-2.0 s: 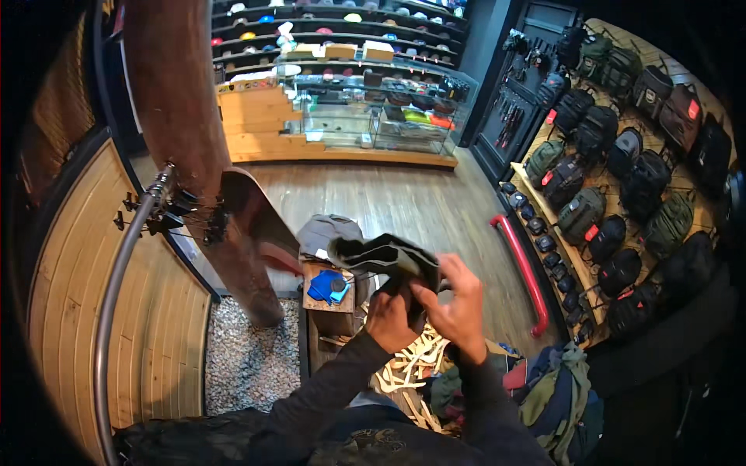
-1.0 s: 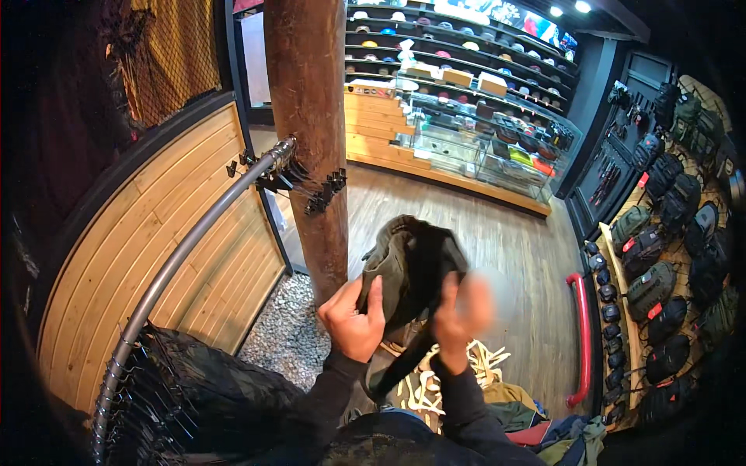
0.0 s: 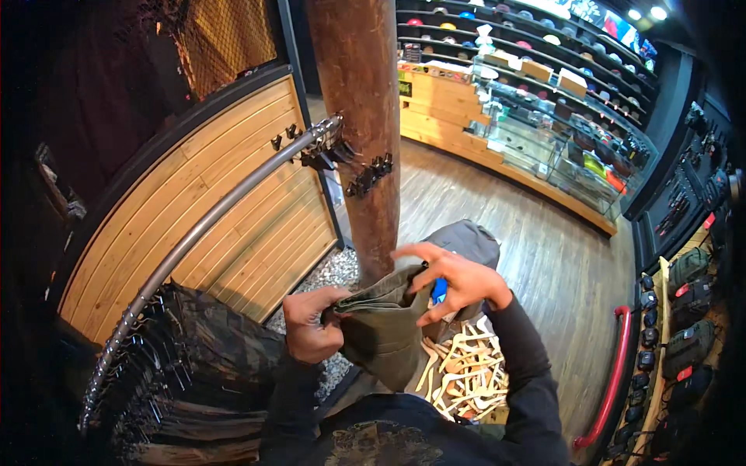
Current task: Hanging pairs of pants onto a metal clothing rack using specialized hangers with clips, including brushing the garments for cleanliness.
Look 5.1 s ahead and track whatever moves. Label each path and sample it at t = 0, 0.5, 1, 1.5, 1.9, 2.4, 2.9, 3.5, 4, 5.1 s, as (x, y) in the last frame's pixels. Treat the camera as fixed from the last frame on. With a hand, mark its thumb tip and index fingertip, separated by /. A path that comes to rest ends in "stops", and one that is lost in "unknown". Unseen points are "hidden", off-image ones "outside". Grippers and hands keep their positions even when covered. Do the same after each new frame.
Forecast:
olive green pants: (382, 324) (359, 308) (369, 296) (329, 283) (303, 272) (294, 261) (307, 267) (297, 252) (284, 256) (272, 277)
black and metal clip hanger: hidden hidden hidden hidden hidden (273, 202) (267, 246) (255, 232) (246, 234) (267, 218)
left hand: (332, 316)/(347, 301) (287, 290)/(289, 288) (324, 305)/(313, 274) (297, 266)/(293, 260) (279, 274)/(273, 267) (264, 270)/(254, 259) (278, 260)/(269, 265) (270, 261)/(262, 252) (264, 252)/(253, 242) (246, 281)/(241, 282)
right hand: (422, 320)/(411, 295) (404, 282)/(408, 271) (386, 264)/(385, 230) (339, 204)/(339, 197) (313, 182)/(323, 160) (280, 203)/(279, 200) (277, 241)/(262, 231) (230, 218)/(239, 206) (223, 199)/(225, 197) (259, 217)/(266, 226)

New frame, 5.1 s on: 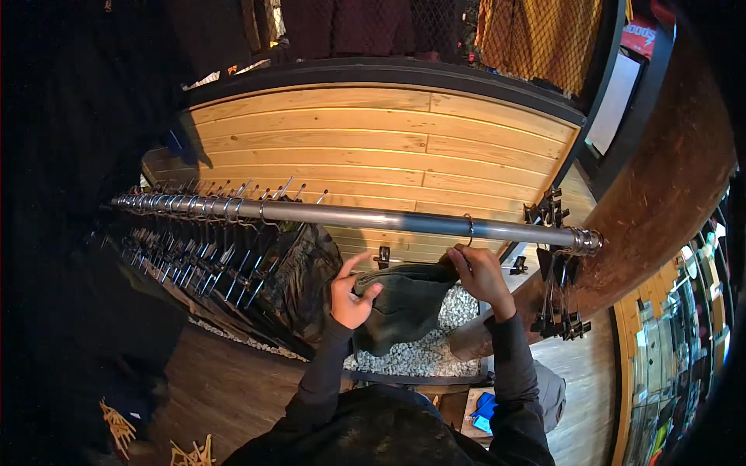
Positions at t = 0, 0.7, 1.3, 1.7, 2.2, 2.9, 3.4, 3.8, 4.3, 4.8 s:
olive green pants: (404, 303) (405, 315) (400, 321) (399, 313) (398, 317) (395, 320) (398, 323) (397, 320) (396, 322) (407, 308)
black and metal clip hanger: (457, 257) (466, 262) (474, 260) (475, 261) (467, 265) (460, 262) (462, 262) (460, 258) (453, 259) (455, 261)
right hand: (451, 250)/(448, 260) (382, 272)/(391, 254) (393, 289)/(394, 276) (395, 282)/(398, 266) (391, 283)/(393, 259) (400, 260)/(393, 247) (402, 265)/(394, 248) (406, 261)/(397, 248) (400, 271)/(389, 255) (441, 273)/(448, 267)

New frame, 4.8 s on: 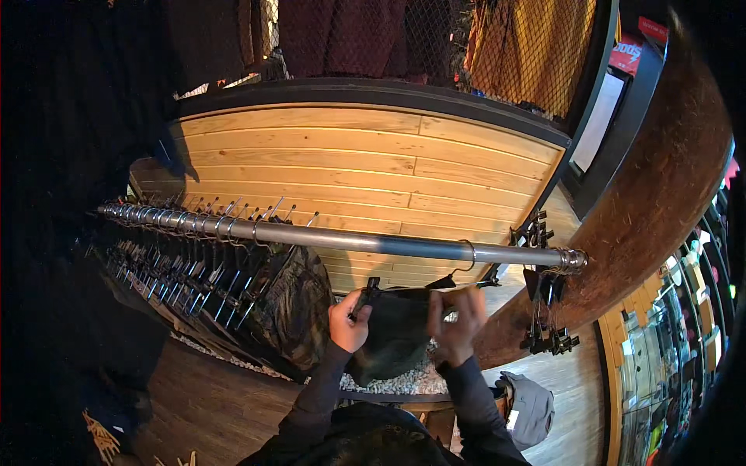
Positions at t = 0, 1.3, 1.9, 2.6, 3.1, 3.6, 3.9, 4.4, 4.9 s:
olive green pants: (396, 329) (403, 328) (397, 328) (404, 324) (403, 327) (401, 319) (401, 320) (411, 332) (413, 339)
black and metal clip hanger: (443, 282) (430, 279) (406, 280) stops
left hand: (365, 305)/(365, 294) (375, 291)/(374, 283) (360, 284)/(358, 272) (365, 291)/(360, 289) (371, 285)/(335, 268) (372, 281)/(339, 270) (368, 285)/(339, 273) (417, 286)/(404, 263) (406, 282)/(405, 272)
right hand: (431, 294)/(438, 289) (416, 284)/(430, 282) (423, 309)/(433, 291) (440, 299)/(494, 278) (438, 302)/(486, 277) (439, 303)/(486, 277) (437, 303)/(485, 279) (433, 302)/(484, 276) (434, 305)/(477, 274)

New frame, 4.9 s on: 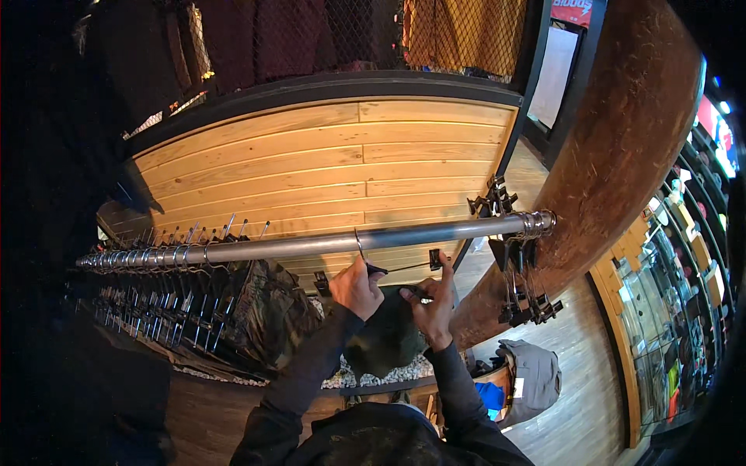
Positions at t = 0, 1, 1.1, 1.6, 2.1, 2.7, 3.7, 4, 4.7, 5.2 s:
olive green pants: (386, 332) (400, 337) (399, 339) (387, 336) (386, 331) (393, 331) (356, 309) stops
black and metal clip hanger: (371, 269) (358, 279) (359, 276) (354, 276) (352, 274) (354, 275) (359, 268) (359, 268) hidden hidden
left hand: (369, 275)/(366, 265) (394, 280)/(383, 263) (419, 279)/(409, 252) (399, 282)/(403, 254) (399, 275)/(408, 258) (402, 277)/(408, 257) (404, 313)/(404, 301) (443, 372)/(448, 364) (465, 410)/(469, 406) (456, 400)/(459, 397)
right hand: (403, 293)/(441, 254) (401, 293)/(413, 257) (405, 294)/(414, 258) (407, 300)/(415, 284) (413, 292)/(412, 284) (415, 277)/(418, 273) (442, 288)/(448, 283) (466, 362)/(477, 357) (467, 420)/(480, 416) (463, 411)/(473, 413)

